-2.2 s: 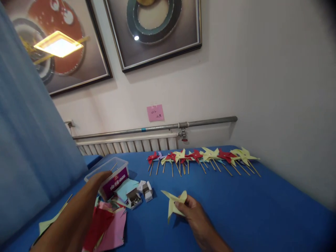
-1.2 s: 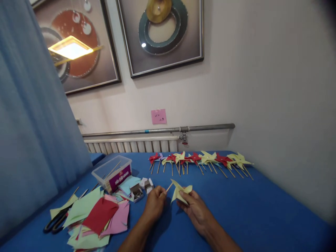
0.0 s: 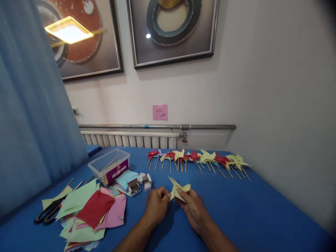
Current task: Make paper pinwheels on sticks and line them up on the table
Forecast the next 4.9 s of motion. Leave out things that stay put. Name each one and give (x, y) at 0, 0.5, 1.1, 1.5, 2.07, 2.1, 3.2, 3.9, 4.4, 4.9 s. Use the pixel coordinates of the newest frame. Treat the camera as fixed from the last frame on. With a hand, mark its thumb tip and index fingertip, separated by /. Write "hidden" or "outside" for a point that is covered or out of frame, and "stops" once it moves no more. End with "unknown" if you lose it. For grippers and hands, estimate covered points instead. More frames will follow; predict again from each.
yellow paper pinwheel: (178, 190) (178, 190) (178, 189) (178, 189) (178, 190) (178, 190) (178, 189) (189, 185) (189, 184) (163, 152)
thin wooden stick: (169, 194) (169, 194) (169, 194) (169, 194) (169, 195) (169, 195) (170, 195) (176, 195) (176, 193) (163, 174)
left hand: (169, 194)/(167, 200) (170, 195)/(168, 200) (170, 194)/(168, 200) (169, 194)/(168, 201) (169, 195)/(168, 201) (168, 195)/(168, 201) (169, 196)/(170, 201) (168, 198)/(170, 202) (167, 193)/(168, 200) (163, 160)/(162, 162)
right hand: (176, 188)/(178, 188) (176, 188)/(177, 187) (176, 188)/(177, 187) (176, 188)/(177, 187) (175, 188)/(177, 187) (175, 188)/(177, 187) (176, 187)/(177, 186) (187, 184)/(189, 185) (187, 182)/(190, 183) (186, 181)/(186, 183)

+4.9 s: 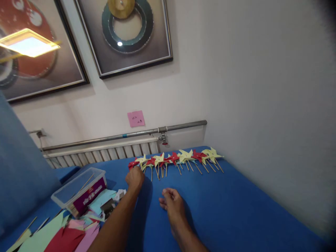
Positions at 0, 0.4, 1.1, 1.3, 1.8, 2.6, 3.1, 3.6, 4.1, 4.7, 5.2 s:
thin wooden stick: (143, 185) (135, 174) stops
light green paper square for a pinwheel: (42, 237) (42, 237) (42, 237) (42, 237) (42, 237) (42, 237) (42, 237) (42, 237) (36, 244) (119, 192) (158, 202)
left hand: (141, 170)/(141, 172) (155, 223)/(158, 220) (148, 229)/(150, 232) outside outside outside outside outside outside/(22, 250) (115, 209)/(121, 212) (140, 194)/(142, 191)
right hand: (162, 188)/(164, 190) (150, 200)/(154, 211) (148, 205)/(154, 216) (149, 207)/(154, 218) (148, 208)/(154, 219) (146, 210)/(146, 207) (143, 210)/(152, 184) (147, 206)/(150, 185) (146, 208)/(148, 190) (138, 209)/(135, 205) (157, 197)/(153, 190)

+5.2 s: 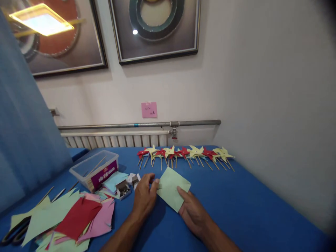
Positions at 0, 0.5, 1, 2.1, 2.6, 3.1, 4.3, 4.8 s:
light green paper square for a pinwheel: (173, 188) (167, 192) (167, 193) (170, 195) (170, 193) (170, 196) (170, 198) (167, 198)
left hand: (156, 179)/(157, 177) (161, 183)/(157, 185) (158, 184)/(158, 187) (162, 192)/(167, 194) (164, 187)/(162, 187) (158, 189)/(161, 189) (167, 196)/(162, 197) (167, 197)/(163, 197)
right hand: (175, 183)/(168, 178) (169, 185)/(163, 184) (167, 187)/(164, 187) (168, 191)/(166, 186) (170, 187)/(168, 185) (169, 188)/(166, 187) (168, 194)/(168, 189) (165, 195)/(164, 189)

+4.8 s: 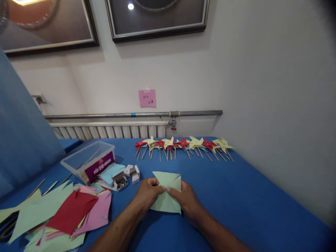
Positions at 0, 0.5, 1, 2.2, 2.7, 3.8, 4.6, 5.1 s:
light green paper square for a pinwheel: (167, 190) (162, 186) (159, 183) (166, 190) (168, 189) (164, 188) (165, 187) (167, 189)
left hand: (167, 188)/(162, 189) (162, 181)/(156, 184) (159, 178)/(151, 182) (168, 182)/(161, 188) (168, 186)/(161, 188) (164, 183)/(158, 186) (165, 182)/(159, 186) (167, 186)/(162, 188)
right hand: (165, 186)/(164, 180) (166, 184)/(165, 178) (169, 186)/(163, 181) (166, 185)/(168, 180) (169, 179)/(173, 169) (169, 181)/(168, 186) (174, 171)/(170, 176) (171, 176)/(174, 180)

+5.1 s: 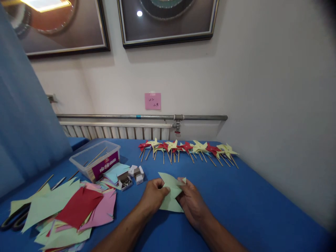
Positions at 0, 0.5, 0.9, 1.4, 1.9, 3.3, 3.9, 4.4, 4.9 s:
light green paper square for a pinwheel: (171, 191) (171, 192) (172, 193) (171, 192) (171, 192) (163, 181) (167, 182) (167, 183) (170, 189)
left hand: (171, 188)/(166, 190) (172, 188)/(167, 189) (175, 191)/(169, 191) (174, 190)/(168, 191) (172, 184)/(167, 190) (167, 179)/(160, 182) (170, 182)/(164, 184) (171, 182)/(163, 185) (174, 187)/(165, 188)
right hand: (176, 178)/(178, 183) (172, 180)/(172, 185) (171, 180)/(173, 186) (170, 182)/(171, 187) (170, 181)/(171, 187) (170, 189)/(167, 192) (173, 183)/(172, 190) (171, 184)/(174, 188) (168, 185)/(168, 184)

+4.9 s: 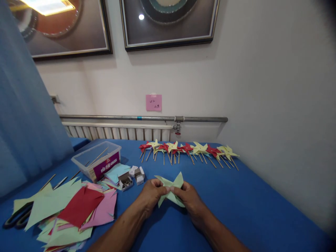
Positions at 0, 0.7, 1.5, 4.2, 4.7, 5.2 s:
light green paper square for a pinwheel: (171, 190) (174, 186) (173, 186) hidden (177, 184) (176, 185)
left hand: (174, 187)/(165, 189) (137, 178)/(137, 182) (125, 177)/(124, 180) (159, 182)/(160, 186) (171, 184)/(174, 188) (169, 183)/(171, 187)

